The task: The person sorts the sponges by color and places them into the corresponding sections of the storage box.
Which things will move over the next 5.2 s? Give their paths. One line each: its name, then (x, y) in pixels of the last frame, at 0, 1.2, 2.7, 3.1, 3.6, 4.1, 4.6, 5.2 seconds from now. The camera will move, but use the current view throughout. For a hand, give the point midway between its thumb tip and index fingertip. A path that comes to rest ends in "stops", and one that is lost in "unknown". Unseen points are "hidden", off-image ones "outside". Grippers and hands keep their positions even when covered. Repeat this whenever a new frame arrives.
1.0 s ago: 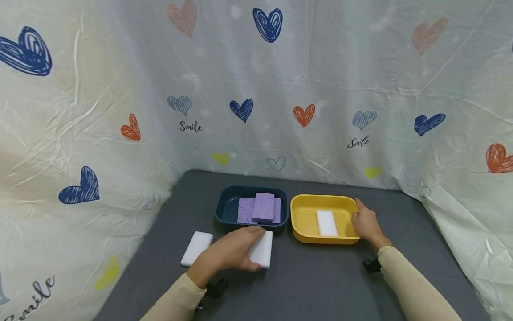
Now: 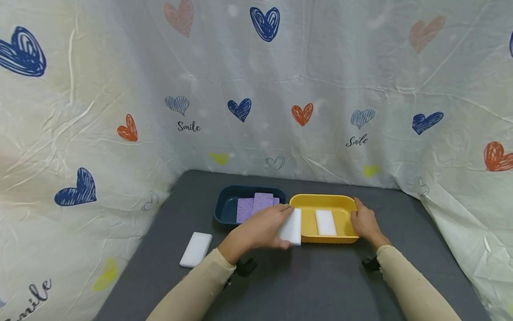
white rectangular sponge: (292, 226) (308, 216) (307, 222) stops
left hand: (277, 224) (293, 214) (295, 218) (293, 214) (287, 216) (273, 224) (250, 231) (227, 239)

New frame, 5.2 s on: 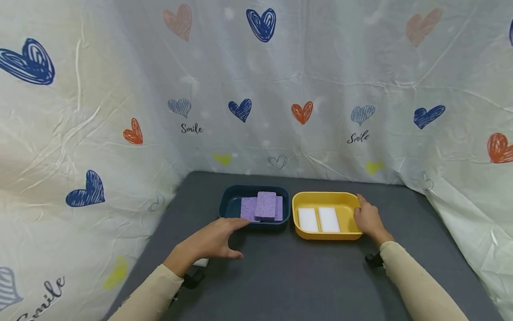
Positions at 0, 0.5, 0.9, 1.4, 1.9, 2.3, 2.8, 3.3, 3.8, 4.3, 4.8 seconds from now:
white rectangular sponge: (201, 261) (201, 261) (205, 248) (205, 249) (208, 249) (216, 246) (230, 236) (255, 221) (283, 216) (306, 210) (320, 211)
left hand: (231, 236) (208, 242) (198, 245) (196, 247) (198, 245) (207, 243) (220, 232) (245, 218) (272, 213) (292, 207) (305, 210)

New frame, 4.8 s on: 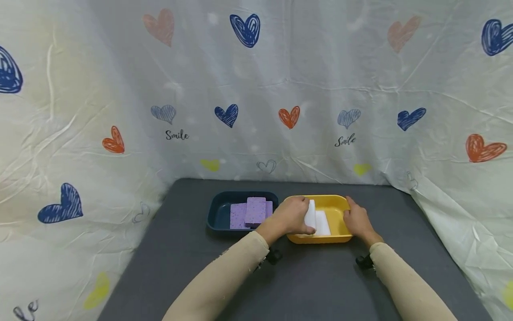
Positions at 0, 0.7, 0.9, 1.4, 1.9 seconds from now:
left hand: (295, 215) (300, 218) (300, 219) (296, 215) (289, 204)

